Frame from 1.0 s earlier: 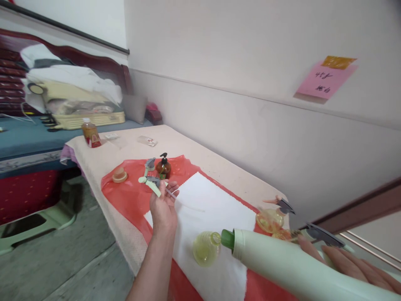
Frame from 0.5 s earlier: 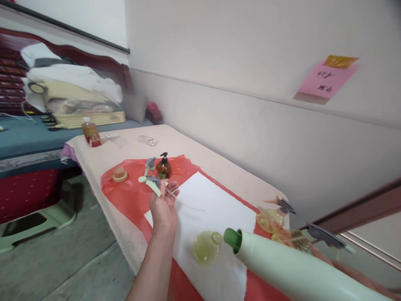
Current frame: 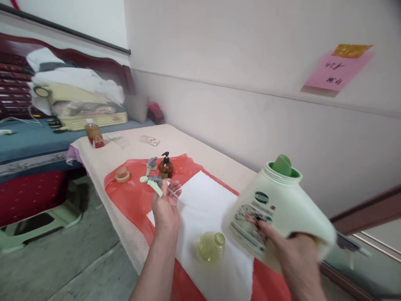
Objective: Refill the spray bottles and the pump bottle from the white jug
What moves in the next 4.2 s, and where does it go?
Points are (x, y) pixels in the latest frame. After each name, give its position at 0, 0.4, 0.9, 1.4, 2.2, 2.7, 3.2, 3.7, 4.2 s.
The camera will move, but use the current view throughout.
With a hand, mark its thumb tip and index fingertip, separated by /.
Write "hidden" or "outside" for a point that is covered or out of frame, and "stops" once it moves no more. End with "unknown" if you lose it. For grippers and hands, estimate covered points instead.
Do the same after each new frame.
yellow ribbed spray bottle: (210, 248) (210, 248) (210, 248) (218, 248) (251, 242) (263, 247) (259, 245) (251, 240) (248, 237)
grey and pale green trigger spray head: (155, 182) (156, 181) (164, 183) (168, 184) (218, 204) (224, 207) (216, 202) (212, 198) (215, 198)
left hand: (166, 179)/(169, 180) (165, 178)/(170, 179) (176, 181)/(178, 183) (181, 183)/(180, 182) (231, 208)/(230, 207) (237, 212)/(238, 211) (226, 205)/(227, 208) (223, 201)/(222, 203) (230, 203)/(225, 203)

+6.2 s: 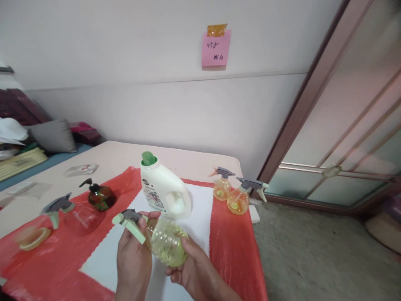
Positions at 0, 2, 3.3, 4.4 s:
yellow ribbed spray bottle: (168, 240) (217, 203) stops
grey and pale green trigger spray head: (130, 219) (226, 189) stops
pink translucent spray bottle: (81, 218) (81, 218) (75, 242) (158, 268)
grey and pale green trigger spray head: (58, 206) (58, 206) (57, 214) (136, 221)
left hand: (144, 217)/(146, 216) (159, 218)/(157, 217) (59, 221)/(56, 220) (149, 225)/(156, 223)
right hand: (185, 232)/(169, 235) (207, 221)/(207, 225) unknown

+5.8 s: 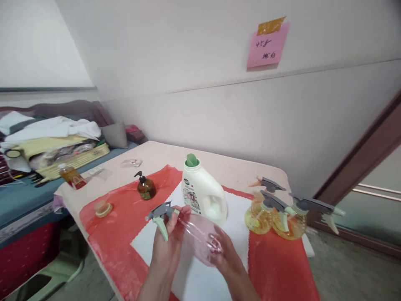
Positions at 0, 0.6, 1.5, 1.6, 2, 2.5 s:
pink translucent spray bottle: (202, 237) (197, 246) (196, 259) stops
grey and pale green trigger spray head: (161, 213) (156, 212) (153, 208) (151, 208) (122, 213) (121, 210)
left hand: (175, 211)/(178, 209) (171, 209)/(175, 207) (169, 208)/(173, 206) (169, 209)/(173, 206) (129, 209)/(140, 202) (134, 206)/(144, 201)
right hand: (215, 251)/(214, 230) (216, 274)/(212, 231) (203, 283)/(203, 238) (200, 284)/(203, 236) (198, 284)/(206, 236) (194, 206)/(209, 191)

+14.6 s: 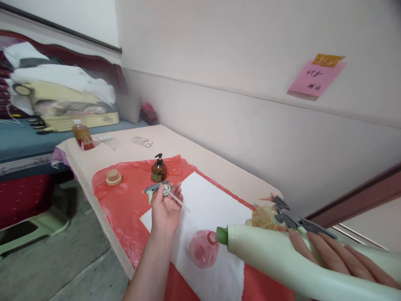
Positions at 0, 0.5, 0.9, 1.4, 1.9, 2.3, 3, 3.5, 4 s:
white detergent jug with green spout: hidden hidden (304, 226) (234, 201) stops
pink translucent spray bottle: (204, 248) (204, 248) (204, 248) (204, 248) (205, 247) (208, 247) (221, 243) (236, 241) (230, 249)
grey and pale green trigger spray head: (156, 189) (157, 189) (158, 190) (158, 188) (170, 187) (176, 188) (195, 196) (210, 203) (207, 201)
left hand: (163, 184)/(171, 185) (164, 184)/(171, 185) (164, 185)/(173, 185) (164, 183)/(172, 184) (183, 186)/(188, 188) (192, 190)/(191, 189) (210, 201)/(206, 197) (223, 210)/(223, 208) (219, 206)/(217, 208)

